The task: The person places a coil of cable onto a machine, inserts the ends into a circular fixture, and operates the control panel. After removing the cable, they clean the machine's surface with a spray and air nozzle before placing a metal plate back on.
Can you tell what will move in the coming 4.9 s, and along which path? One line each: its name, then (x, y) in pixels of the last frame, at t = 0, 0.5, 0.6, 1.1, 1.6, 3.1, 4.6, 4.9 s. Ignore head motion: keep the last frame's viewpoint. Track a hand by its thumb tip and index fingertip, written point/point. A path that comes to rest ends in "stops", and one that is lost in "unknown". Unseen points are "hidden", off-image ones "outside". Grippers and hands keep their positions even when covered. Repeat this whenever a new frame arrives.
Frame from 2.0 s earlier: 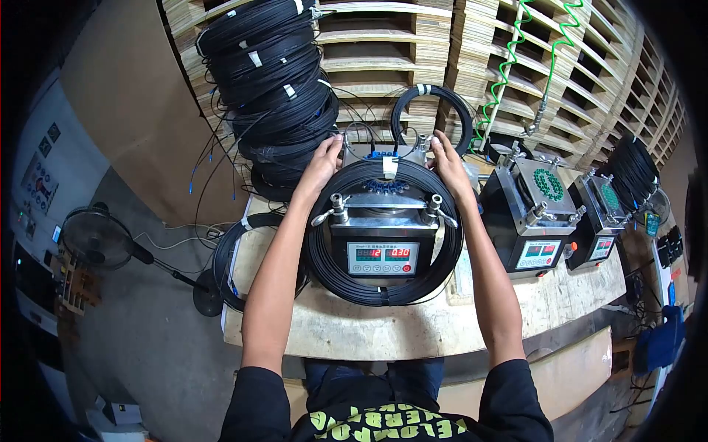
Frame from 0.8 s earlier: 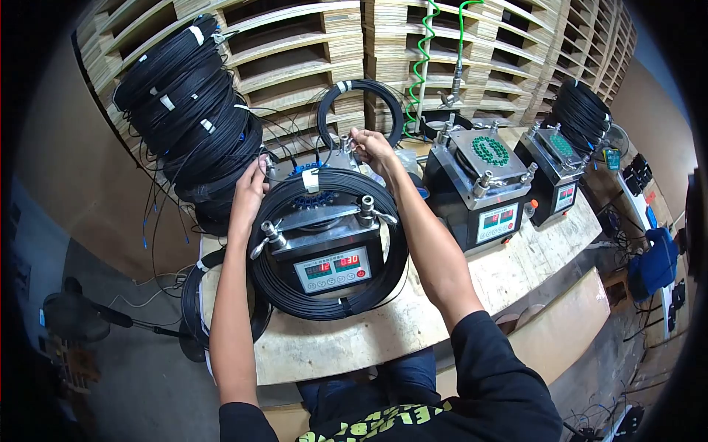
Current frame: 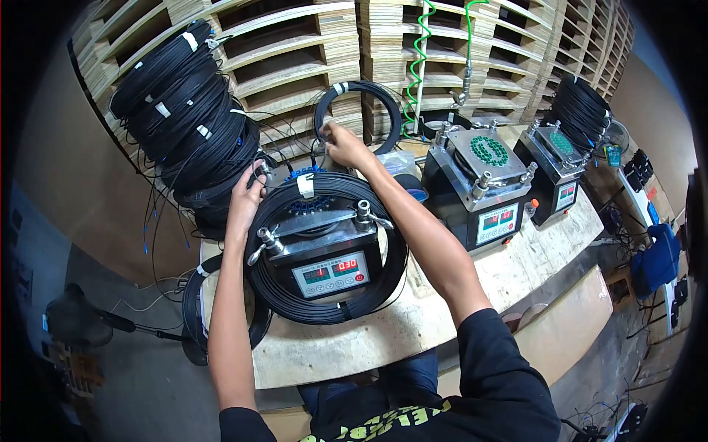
left hand: (265, 175)/(264, 161) (260, 172)/(262, 162) (259, 170)/(263, 163) (258, 155)/(261, 167) (264, 149)/(271, 153) (258, 252)/(259, 254) (280, 262)/(248, 221) (281, 263)/(248, 223)
right hand: (323, 145)/(322, 133) (343, 155)/(331, 122) (337, 166)/(337, 138) (343, 172)/(340, 152) (340, 173)/(338, 154) (345, 172)/(342, 157) (375, 222)/(390, 198) (357, 212)/(369, 182)

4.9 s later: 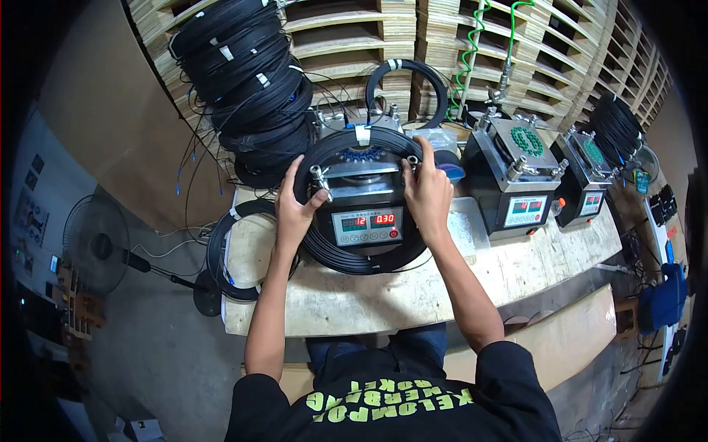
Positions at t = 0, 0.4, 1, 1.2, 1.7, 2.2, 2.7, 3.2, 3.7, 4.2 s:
left hand: (331, 195)/(302, 159) (328, 194)/(300, 157) (327, 193)/(300, 159) (326, 192)/(300, 159) (327, 192)/(300, 158) (350, 108)/(355, 102) (344, 129)/(343, 120) (322, 110)/(324, 99) (304, 199)/(284, 176) (298, 200)/(286, 183)
right hand: (406, 164)/(421, 140) (359, 88)/(357, 71) (374, 121)/(372, 117) (375, 120)/(376, 121) (362, 100)/(359, 91) (387, 99)/(393, 99) (385, 100)/(392, 101) (411, 96)/(415, 86) (430, 158)/(419, 149) (424, 171)/(422, 146)

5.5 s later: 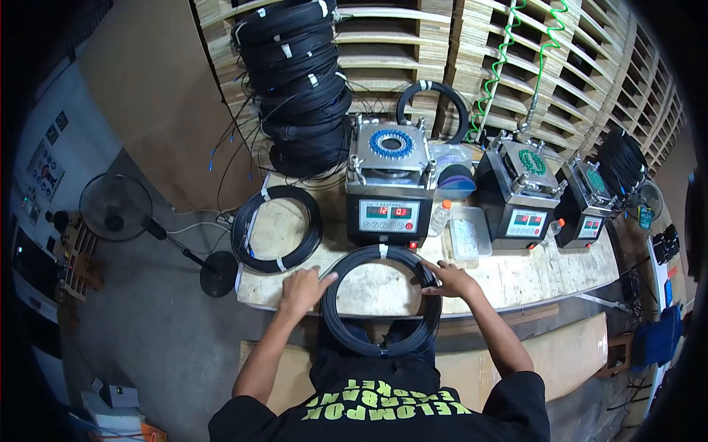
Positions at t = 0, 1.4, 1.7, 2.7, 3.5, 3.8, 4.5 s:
square metal fixture plate: (391, 145) (370, 110) (356, 110) (364, 108) (365, 107) (357, 108) (352, 109)
air nozzle on green coiled hose: (525, 127) (525, 127) (525, 127) (525, 127) (522, 99) (497, 85) (420, 122)
left hand: (334, 277)/(316, 270) (350, 137)/(344, 139) (343, 133)/(340, 140) (350, 142)/(352, 121) (356, 139)/(349, 115) (346, 146)/(340, 122) (345, 142)/(343, 121)
right hand: (426, 292)/(424, 259) (383, 89)/(387, 91) (411, 118)/(408, 117) (530, 119)/(535, 112) (508, 101)/(513, 102) (496, 95)/(492, 95) (421, 135)/(414, 136)

